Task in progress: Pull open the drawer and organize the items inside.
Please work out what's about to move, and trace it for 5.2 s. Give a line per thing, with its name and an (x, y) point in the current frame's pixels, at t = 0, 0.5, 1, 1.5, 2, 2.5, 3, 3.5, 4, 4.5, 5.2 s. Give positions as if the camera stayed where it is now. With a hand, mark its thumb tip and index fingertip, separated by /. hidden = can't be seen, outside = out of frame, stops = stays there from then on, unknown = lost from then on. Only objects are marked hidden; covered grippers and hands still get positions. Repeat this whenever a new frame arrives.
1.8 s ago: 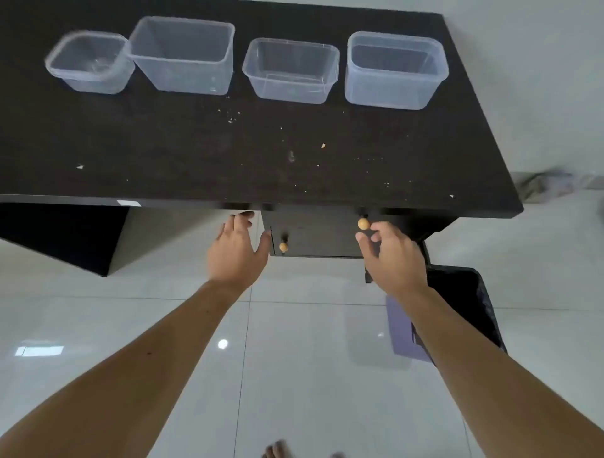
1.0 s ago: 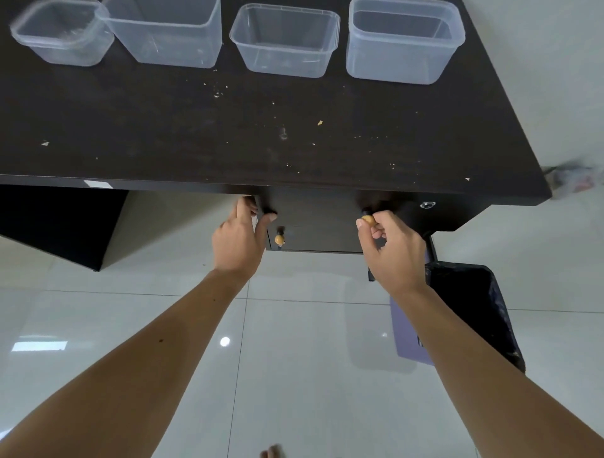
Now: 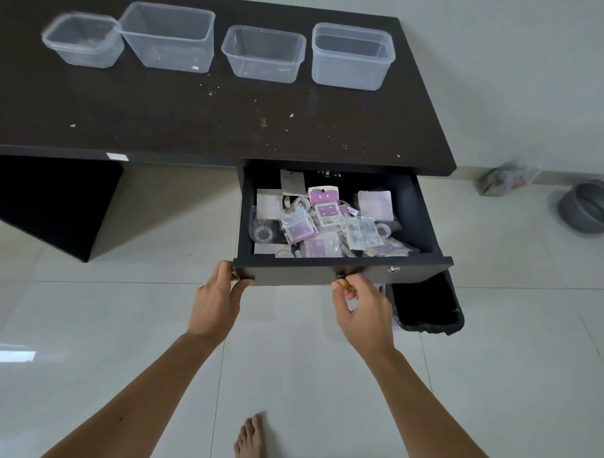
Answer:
black desk drawer: (338, 227) (338, 242) stops
bunch of purple and clear plastic wrappers: (328, 229) (328, 229) (328, 229) (328, 229) (328, 229) (328, 229) (337, 255) (326, 234) (334, 219) (347, 209) (344, 206)
left hand: (245, 276)/(236, 273) (245, 309)/(238, 306) (246, 312)/(238, 303) (230, 233)/(233, 227) (299, 231)/(299, 215) (306, 249)/(298, 216) (302, 256)/(292, 223) (299, 251)/(299, 240) (291, 223)/(293, 225) (344, 216)/(340, 212) (338, 220)/(336, 219)
right hand: (339, 283)/(346, 292) (342, 317)/(349, 326) (339, 322)/(345, 322) (371, 272)/(372, 269) (359, 244)/(367, 229) (362, 259)/(360, 232) (367, 269)/(364, 250) (337, 230)/(349, 203) (350, 216)/(356, 212) (344, 219)/(351, 208) (358, 202)/(359, 200)

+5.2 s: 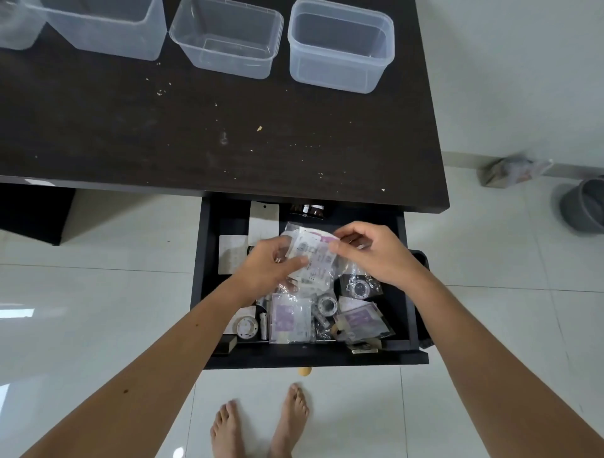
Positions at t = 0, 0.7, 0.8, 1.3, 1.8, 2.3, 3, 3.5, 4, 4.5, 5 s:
bunch of purple and clear plastic wrappers: (310, 257) (279, 247) (278, 247) (277, 251) (281, 255) (283, 252) (264, 248) (270, 250) (296, 267) (277, 267) (274, 267)
left hand: (306, 259)/(306, 255) (272, 243)/(268, 229) (272, 245)/(268, 230) (271, 249)/(268, 235) (273, 252)/(268, 237) (275, 248)/(274, 234) (256, 240)/(256, 230) (262, 244)/(264, 230) (294, 273)/(292, 254) (272, 269)/(271, 249) (270, 269)/(268, 247)
right hand: (329, 246)/(332, 238) (359, 265)/(354, 250) (359, 265)/(354, 257) (354, 255)/(348, 246) (349, 265)/(350, 260) (337, 246)/(335, 245) (290, 309)/(287, 285) (302, 283)/(310, 275) (311, 275)/(323, 257) (352, 343)/(340, 310) (342, 344)/(340, 323)

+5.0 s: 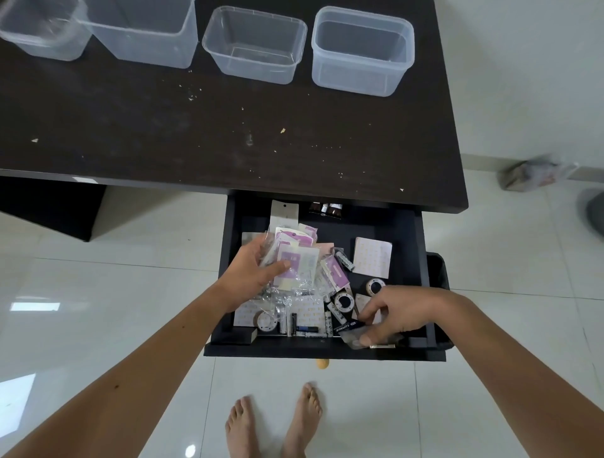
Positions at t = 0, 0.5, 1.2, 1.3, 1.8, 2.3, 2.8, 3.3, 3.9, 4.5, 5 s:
bunch of purple and clear plastic wrappers: (294, 263) (298, 263) (283, 257) (281, 257) (270, 257) (271, 259) (221, 254) (211, 258) (282, 251) (331, 279) (243, 255)
white backing card: (284, 214) (284, 214) (284, 214) (284, 214) (284, 214) (284, 214) (284, 214) (271, 230) (357, 243) (344, 283) (247, 253)
left hand: (290, 264)/(289, 243) (294, 264)/(294, 245) (279, 255)/(276, 243) (274, 253)/(273, 243) (259, 255)/(260, 244) (264, 249)/(272, 248) (219, 259)/(212, 245) (213, 262)/(207, 249) (286, 259)/(268, 227) (327, 256)/(332, 244) (242, 256)/(225, 221)
right hand: (359, 339)/(357, 319) (347, 306)/(355, 285) (321, 266)/(337, 251) (332, 265)/(331, 251) (332, 273)/(330, 270) (287, 266)/(301, 253) (283, 251)/(287, 231) (289, 241)/(286, 238) (370, 244)/(373, 229) (351, 267)/(358, 254) (306, 271)/(303, 260)

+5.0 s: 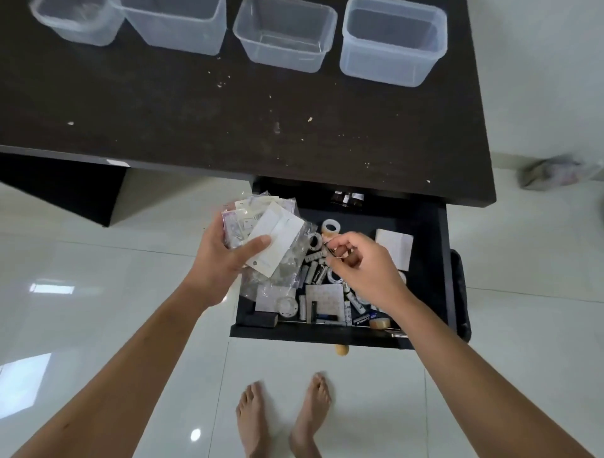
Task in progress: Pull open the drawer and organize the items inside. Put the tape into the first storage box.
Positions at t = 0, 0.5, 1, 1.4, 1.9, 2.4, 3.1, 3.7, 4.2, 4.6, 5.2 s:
bunch of purple and clear plastic wrappers: (269, 241) (250, 239) (263, 235) (305, 251) (307, 251) (315, 244) (354, 247) (390, 255) (462, 290) (433, 293) (403, 285)
white backing card: (275, 239) (244, 238) (262, 233) (313, 249) (322, 250) (333, 241) (382, 250) (438, 257) (552, 300) (518, 302) hidden
black battery packaging: (347, 198) (347, 198) (347, 198) (347, 198) (347, 200) (374, 215) hidden hidden hidden hidden hidden
small white battery: hidden hidden hidden hidden hidden hidden hidden hidden hidden (531, 322) (518, 321)
left hand: (269, 241)/(252, 207) (240, 241)/(219, 204) (258, 237)/(238, 200) (309, 249)/(295, 212) (317, 250)/(303, 214) (330, 241)/(298, 209) (379, 251)/(366, 223) (420, 253)/(412, 232) (522, 293)/(520, 273) (488, 297)/(481, 281) (472, 298)/(451, 275)
right hand: (329, 259)/(327, 248) (324, 276)/(316, 266) (357, 236)/(356, 227) (355, 205)/(368, 202) (358, 203)/(362, 210) (385, 231)/(389, 235) (400, 279)/(414, 247) (435, 278)/(446, 247) (539, 317)/(548, 296) (509, 315)/(519, 311) (501, 311)/(508, 304)

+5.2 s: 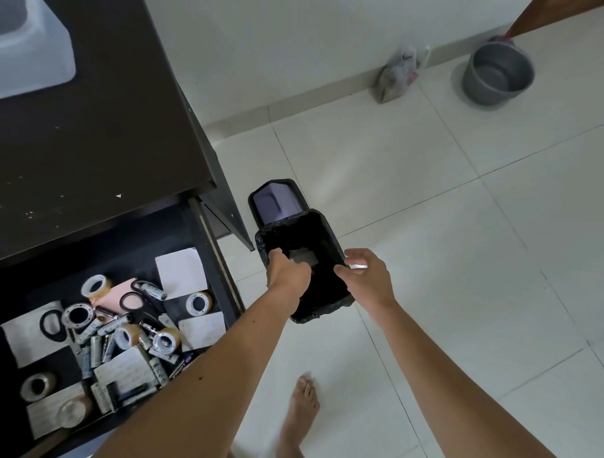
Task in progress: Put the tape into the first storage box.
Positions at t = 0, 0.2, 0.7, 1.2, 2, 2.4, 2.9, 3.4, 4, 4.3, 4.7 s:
small white battery: (358, 267) (353, 264) (158, 265) (23, 361) hidden hidden hidden hidden hidden hidden hidden
small roll of clear tape: (77, 316) (77, 316) (77, 316) (77, 316) (77, 316) (77, 316) (62, 321) (62, 327) (53, 326) stops
small roll of clear tape: (126, 336) (126, 336) (126, 336) (126, 336) (126, 336) (113, 339) (89, 301) (94, 293) (79, 297) (82, 323) (84, 357)
left hand: (303, 269)/(285, 251) (308, 266)/(287, 251) (174, 256)/(172, 236) (38, 369)/(33, 349) (70, 346)/(61, 330) (57, 320)/(56, 309) (49, 324)/(46, 324) (50, 333)/(50, 314) (49, 331)/(37, 312) (49, 326)/(42, 310) (45, 332)/(45, 312)
right hand: (337, 266)/(344, 253) (329, 264)/(336, 253) (227, 254)/(225, 230) (119, 333)/(106, 314) (118, 341)/(129, 327) (111, 337)/(112, 330) (87, 297)/(83, 286) (93, 289)/(95, 281) (86, 294)/(69, 287) (87, 309)/(80, 303) (87, 330)/(80, 322)

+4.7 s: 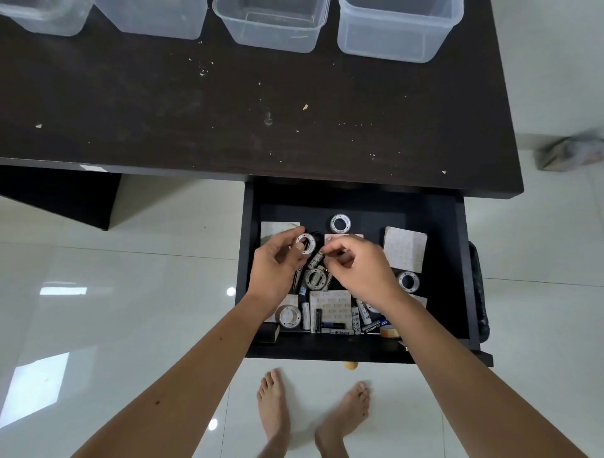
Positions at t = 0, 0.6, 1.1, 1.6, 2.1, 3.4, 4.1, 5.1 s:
small roll of clear tape: (305, 244) (312, 248) (309, 252) (307, 250) (321, 255) (312, 260) (310, 262) (235, 241)
small roll of clear tape: (316, 279) (327, 253) (310, 249) (308, 247) (322, 252) (314, 259) (314, 261) (235, 239)
small roll of clear tape: (340, 224) (340, 224) (340, 223) (342, 223) (338, 251) (314, 256) (317, 258) (241, 235)
small roll of clear tape: (375, 302) (375, 302) (375, 302) (375, 302) (375, 302) (369, 284) (324, 258) (241, 232)
small roll of clear tape: (290, 316) (290, 316) (290, 316) (290, 316) (290, 316) (290, 316) (290, 316) (279, 294)
left hand: (302, 245)/(304, 230) (316, 249)/(314, 234) (311, 252)/(315, 235) (317, 261)/(314, 236) (336, 270)/(335, 237) (322, 274)/(324, 241) (326, 276)/(324, 240) (247, 250)/(237, 219)
right hand: (327, 259)/(323, 250) (326, 268)/(323, 243) (342, 237)/(345, 218) (337, 229)/(343, 209) (339, 259)/(337, 238) (372, 302)/(364, 273) (332, 272)/(325, 245) (280, 307)/(264, 286)

